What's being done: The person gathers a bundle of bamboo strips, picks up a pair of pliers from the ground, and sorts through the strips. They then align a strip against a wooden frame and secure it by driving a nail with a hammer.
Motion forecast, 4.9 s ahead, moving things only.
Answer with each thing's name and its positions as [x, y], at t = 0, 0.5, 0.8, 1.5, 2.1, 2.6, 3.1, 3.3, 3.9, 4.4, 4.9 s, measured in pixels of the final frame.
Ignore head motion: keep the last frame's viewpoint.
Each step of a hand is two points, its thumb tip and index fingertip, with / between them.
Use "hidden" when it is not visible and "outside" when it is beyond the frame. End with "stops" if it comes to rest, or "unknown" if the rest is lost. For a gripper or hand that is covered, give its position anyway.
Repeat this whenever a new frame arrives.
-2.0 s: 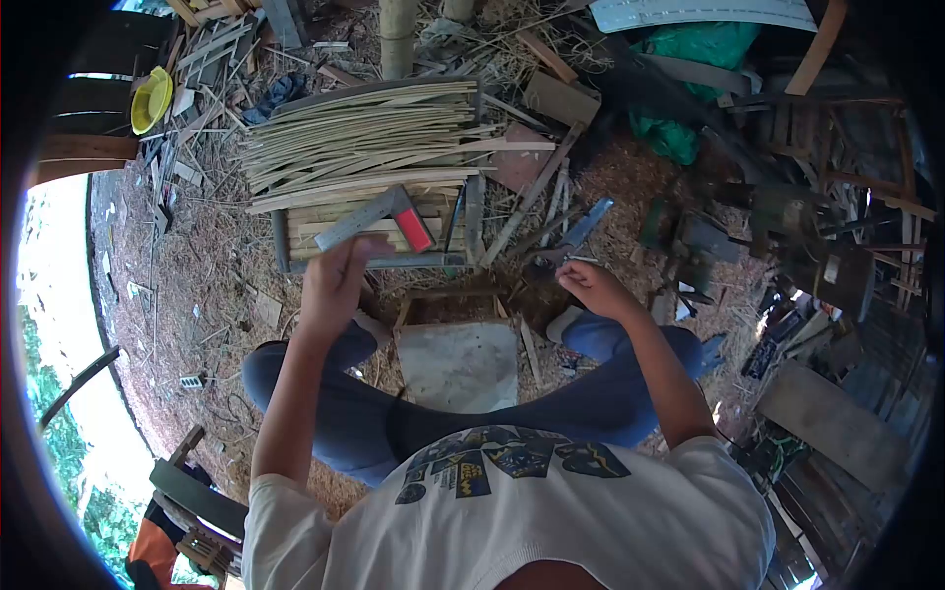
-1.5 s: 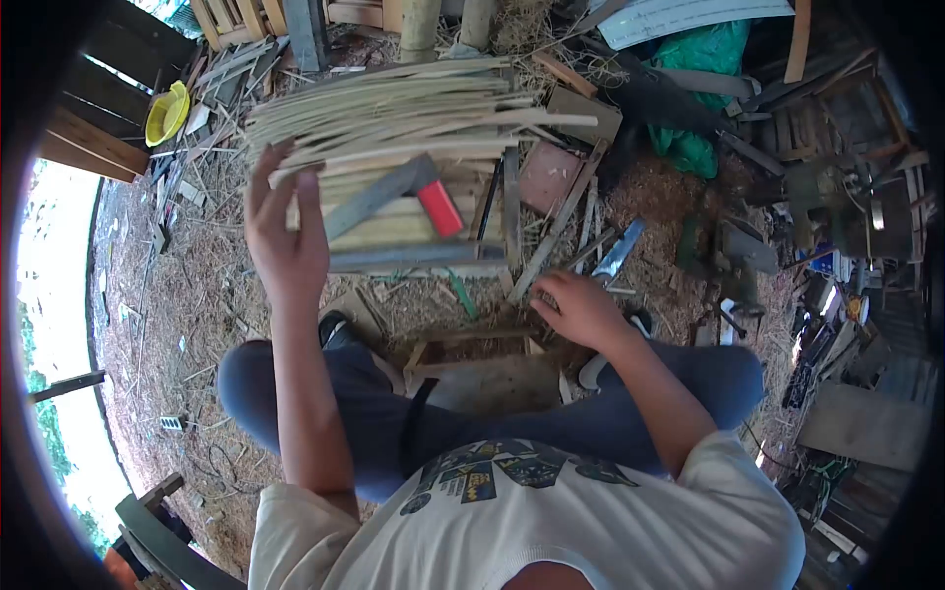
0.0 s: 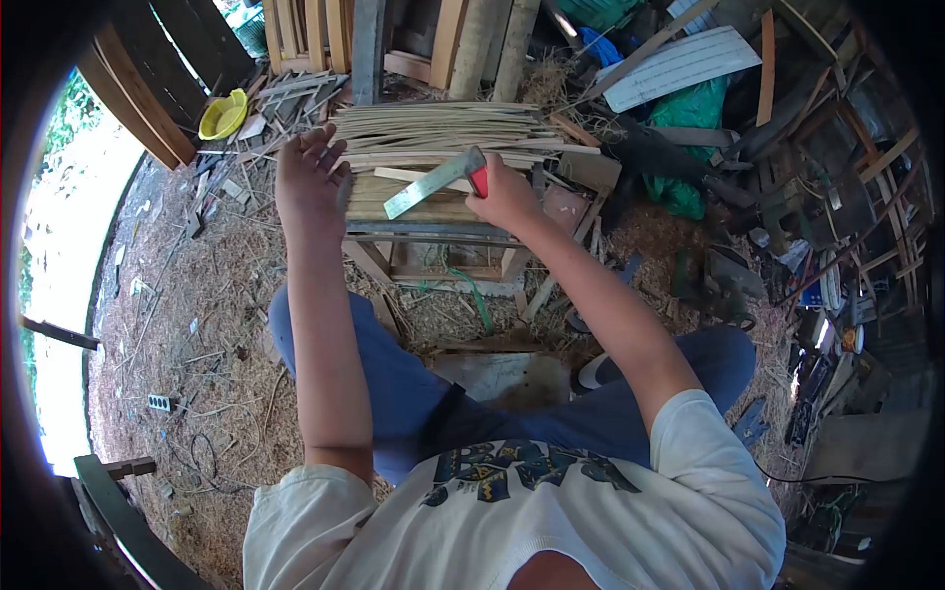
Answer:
try square with red handle: [447, 176] [619, 132] [665, 214] [620, 277] [622, 254] stops
short flat wooden stick: [416, 177] [623, 93] [680, 198] [603, 253] [603, 253] [603, 253] [603, 251] [596, 263] [649, 265] [637, 233] [637, 233]
left hand: [292, 141]/[319, 131] [351, 119]/[372, 120] [395, 114]/[422, 118] [449, 141]/[457, 145] [485, 175]/[488, 177] [478, 187]/[481, 186] [494, 224]/[490, 215] [505, 232]/[503, 219] [530, 271]/[531, 249] [520, 284]/[521, 260] unknown
right hand: [471, 198]/[492, 171] [627, 164]/[646, 160] [656, 232]/[672, 239] [614, 291]/[616, 305] [607, 273]/[603, 278] [570, 289]/[574, 279] [573, 283]/[584, 280] [575, 294]/[582, 288] [629, 290]/[637, 288] [611, 301]/[616, 302] [598, 304]/[609, 310]

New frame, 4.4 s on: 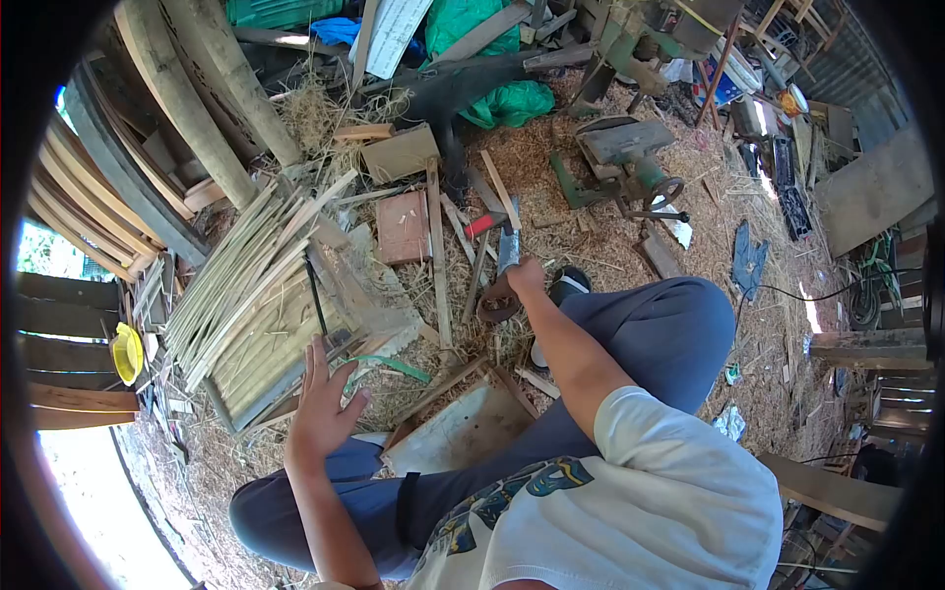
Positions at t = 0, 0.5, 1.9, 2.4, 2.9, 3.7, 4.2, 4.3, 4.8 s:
right hand: [513, 267]/[521, 261] [503, 280]/[520, 273] [228, 285]/[214, 265] [228, 318]/[223, 310] [236, 316]/[236, 307] [222, 299]/[210, 283] [228, 299]/[205, 257] [226, 300]/[205, 259] [218, 293]/[205, 260]

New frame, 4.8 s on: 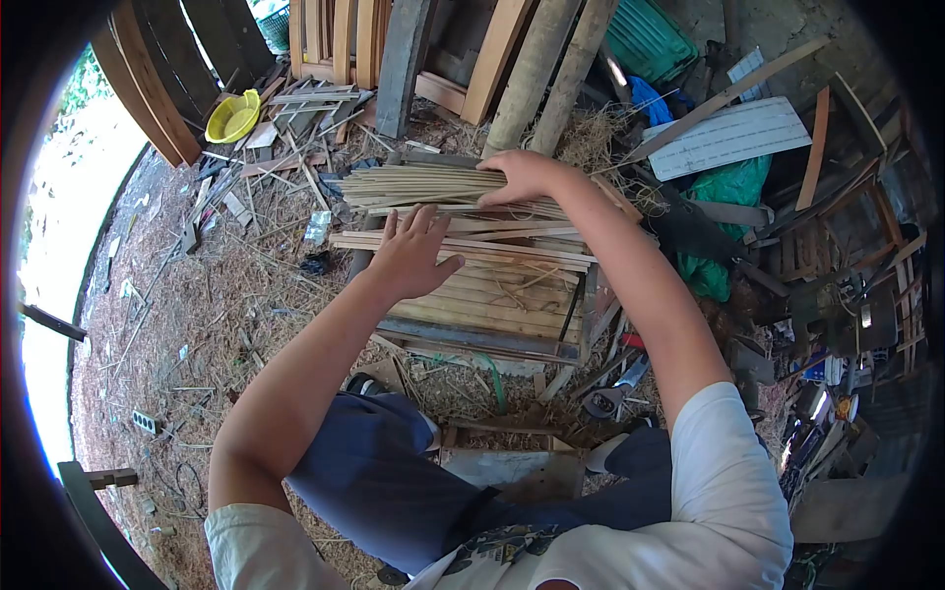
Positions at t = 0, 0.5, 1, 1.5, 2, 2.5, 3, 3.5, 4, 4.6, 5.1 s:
bundle of thin bamboo strips: [470, 187] [470, 185] [471, 178] [470, 174] [472, 174] [476, 171] [505, 137] [690, 220] [713, 330] [685, 340] [689, 335]
left hand: [458, 260]/[443, 214] [452, 258]/[440, 211] [452, 253]/[440, 209] [447, 242]/[426, 199] [448, 229]/[427, 197] [446, 234]/[430, 191] [464, 230]/[445, 193] [536, 274]/[535, 250] [661, 390]/[664, 380] [630, 392]/[631, 387] [628, 402]/[630, 398]
right hand: [483, 205]/[482, 162] [472, 204]/[479, 166] [474, 197]/[479, 169] [471, 193]/[476, 164] [480, 198]/[473, 170] [482, 193]/[475, 166] [517, 162]/[514, 122] [702, 247]/[698, 231] [711, 336]/[716, 330] [679, 345]/[694, 346] [685, 340]/[701, 335]

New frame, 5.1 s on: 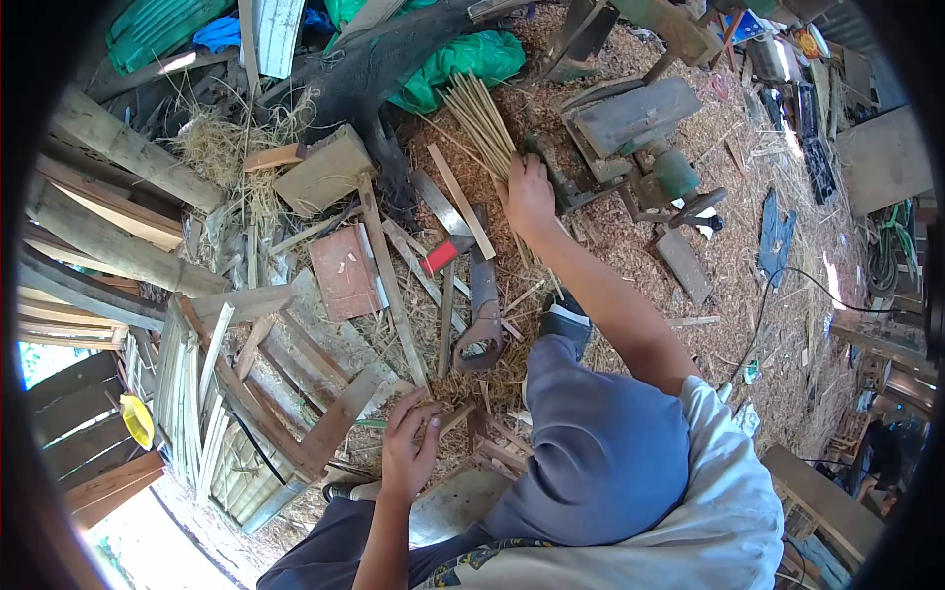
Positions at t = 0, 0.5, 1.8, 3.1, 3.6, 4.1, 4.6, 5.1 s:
short flat wooden stick: [461, 201] [461, 201] [468, 187] [393, 254] stops
bundle of thin bamboo strips: [505, 165] [515, 167] [253, 404] stops
bundle of wide pale bamboo slats: [199, 398] [199, 398] [199, 398] [199, 398] [205, 409] [192, 399] [188, 391] [180, 406]
right hand: [501, 184]/[517, 155] [505, 187]/[509, 173] [497, 230]/[496, 220] [318, 440]/[301, 409] [214, 462]/[178, 451] [177, 428]/[163, 415] [204, 430]/[153, 398] [197, 428]/[179, 403]

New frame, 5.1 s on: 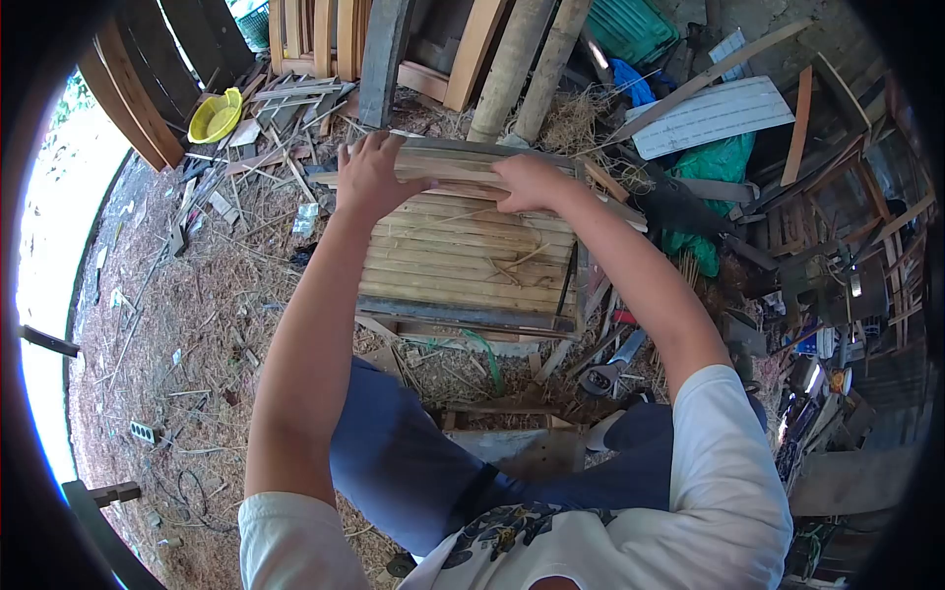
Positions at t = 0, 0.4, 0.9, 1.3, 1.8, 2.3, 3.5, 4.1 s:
bundle of wide pale bamboo slats: [470, 178] [473, 174] [501, 137] [560, 132] [597, 131] [501, 136] [461, 194] [461, 194]
few loose thin bamboo strips: hidden hidden [452, 203] [452, 203] [420, 187] [297, 171] [574, 167] [637, 210]
left hand: [432, 181]/[399, 138] [378, 133]/[361, 122] [360, 123]/[335, 91] [459, 221]/[451, 187] [422, 193]/[419, 184] [278, 207]/[273, 213] [578, 190]/[560, 206] [644, 219]/[649, 228]
right hand: [504, 210]/[505, 183] [504, 199]/[502, 175] [545, 183]/[546, 149] [586, 176]/[589, 153] [611, 173]/[611, 158] [542, 191]/[547, 165] [680, 138]/[638, 140] [674, 341]/[670, 330]

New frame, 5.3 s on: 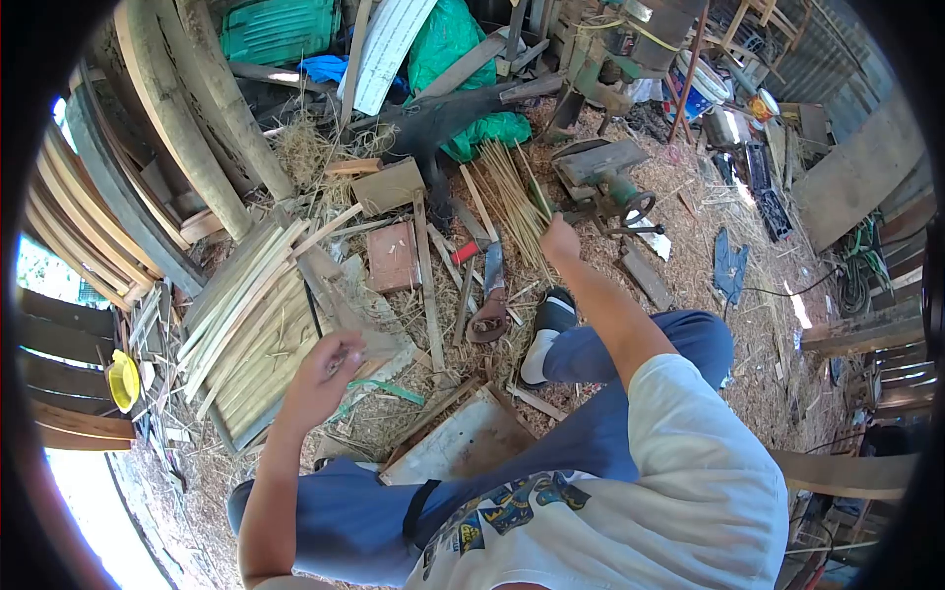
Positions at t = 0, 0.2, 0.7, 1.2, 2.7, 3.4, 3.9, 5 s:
few loose thin bamboo strips: [540, 199] [543, 192] [533, 188] [447, 194] hidden hidden hidden hidden
left hand: [356, 356]/[359, 346] [358, 384]/[359, 369] [361, 377]/[363, 361] [261, 358]/[244, 331] outside unknown
right hand: [547, 231]/[555, 224] [551, 234]/[557, 224] [546, 206]/[553, 193] [482, 273]/[488, 253] [119, 432]/[124, 430] [108, 489]/[111, 484] [127, 519]/[128, 515] [155, 515]/[155, 511]

